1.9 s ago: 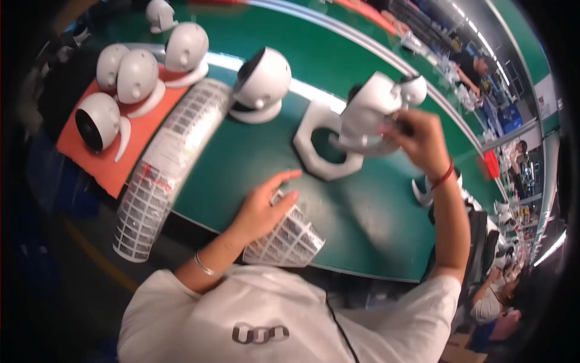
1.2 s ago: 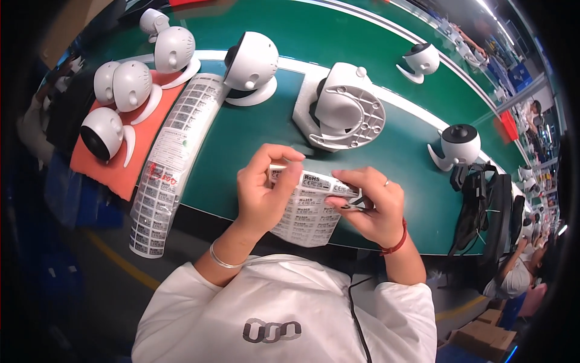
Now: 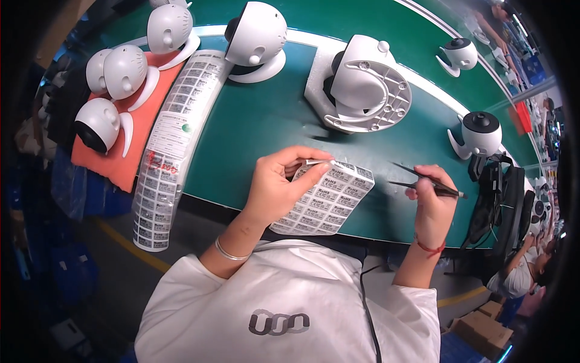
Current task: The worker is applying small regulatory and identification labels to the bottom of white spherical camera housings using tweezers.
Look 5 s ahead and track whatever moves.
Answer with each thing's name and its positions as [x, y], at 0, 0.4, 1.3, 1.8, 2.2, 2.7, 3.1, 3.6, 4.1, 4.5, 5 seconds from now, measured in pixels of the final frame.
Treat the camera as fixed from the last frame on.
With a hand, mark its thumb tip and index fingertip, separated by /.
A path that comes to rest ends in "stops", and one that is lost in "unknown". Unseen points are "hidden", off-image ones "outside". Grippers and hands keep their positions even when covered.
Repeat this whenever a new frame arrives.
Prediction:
white spherical camera housing: [366, 82] [366, 82] [366, 82] [366, 82] [366, 82] [366, 82] [360, 69] [397, 0] outside stops
white spherical camera housing: [169, 2] [169, 2] [169, 2] [169, 2] [169, 2] [169, 2] [169, 2] [169, 2] [169, 2] outside outside
black tweezers: [429, 182] [390, 195] [389, 171] [384, 166] [381, 156] [385, 158] [393, 84] [380, 29] [324, 18] [323, 22] [322, 26]
left hand: [325, 167]/[329, 153] [330, 173]/[328, 142] [322, 189]/[319, 149] [321, 193]/[317, 151] [322, 191]/[320, 151] [322, 192]/[320, 152] [325, 193]/[324, 154] [326, 192]/[325, 155] [329, 196]/[329, 160] stops
right hand: [416, 178]/[417, 173] [367, 201]/[381, 177] [381, 163]/[385, 154] [374, 159]/[380, 148] [373, 159]/[383, 144] [382, 155]/[387, 145] [391, 96]/[392, 76] [392, 32]/[391, 28] [330, 21]/[331, 20] [279, 17]/[281, 9] [317, 24]/[310, 15]

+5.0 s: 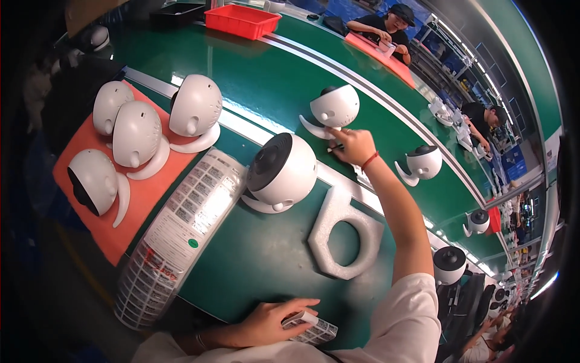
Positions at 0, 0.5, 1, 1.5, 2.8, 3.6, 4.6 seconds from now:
white spherical camera housing: [333, 109] [371, 125] [374, 256] [371, 252] stops
black tweezers: [336, 147] [371, 141] [384, 253] [365, 333] [389, 336] [376, 331] [351, 306]
left hand: [310, 326]/[317, 299] [309, 322]/[315, 298] [309, 314]/[314, 289] [323, 315]/[321, 299] [322, 311]/[324, 304] [309, 310]/[320, 284] unknown
right hand: [333, 144]/[330, 132] [364, 143]/[370, 140] [381, 264]/[387, 255] [344, 325]/[356, 315] [366, 337]/[385, 315] [365, 330]/[370, 328] [351, 299]/[350, 293]

